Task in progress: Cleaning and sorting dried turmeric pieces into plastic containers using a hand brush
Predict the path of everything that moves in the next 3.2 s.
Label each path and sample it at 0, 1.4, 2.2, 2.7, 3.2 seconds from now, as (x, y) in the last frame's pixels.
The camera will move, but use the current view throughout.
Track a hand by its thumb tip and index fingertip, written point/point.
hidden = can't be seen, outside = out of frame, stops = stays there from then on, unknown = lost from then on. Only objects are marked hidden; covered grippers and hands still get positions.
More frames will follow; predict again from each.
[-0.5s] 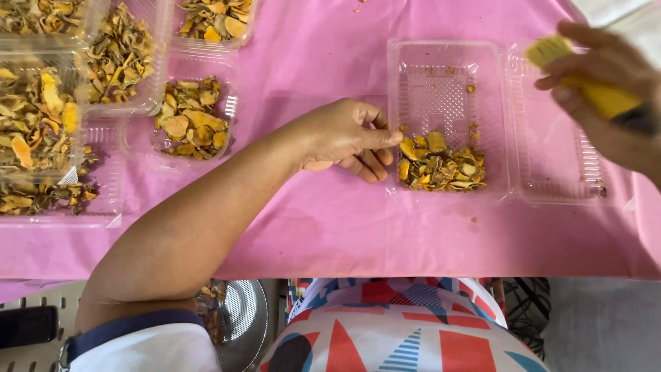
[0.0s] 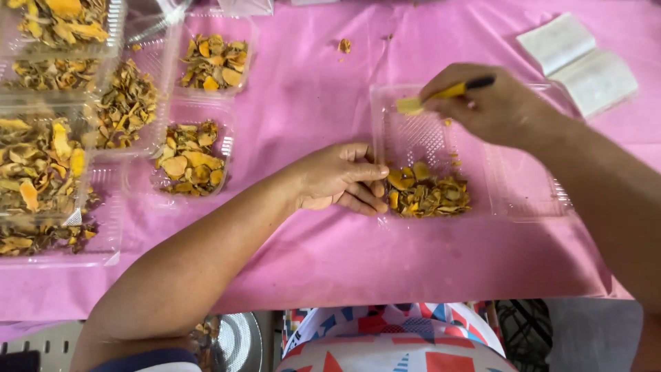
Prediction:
yellow hand brush with black tip: (446, 93) (508, 119) (488, 171) (548, 181) (534, 179)
left hand: (387, 174)/(379, 176) (388, 173)/(382, 175) (388, 170)/(382, 175) (377, 172)/(377, 171) (342, 141)/(355, 126)
right hand: (431, 110)/(425, 107) (459, 118)/(463, 127) (442, 168)/(434, 161) (576, 177)/(533, 169) (538, 93)/(546, 85)

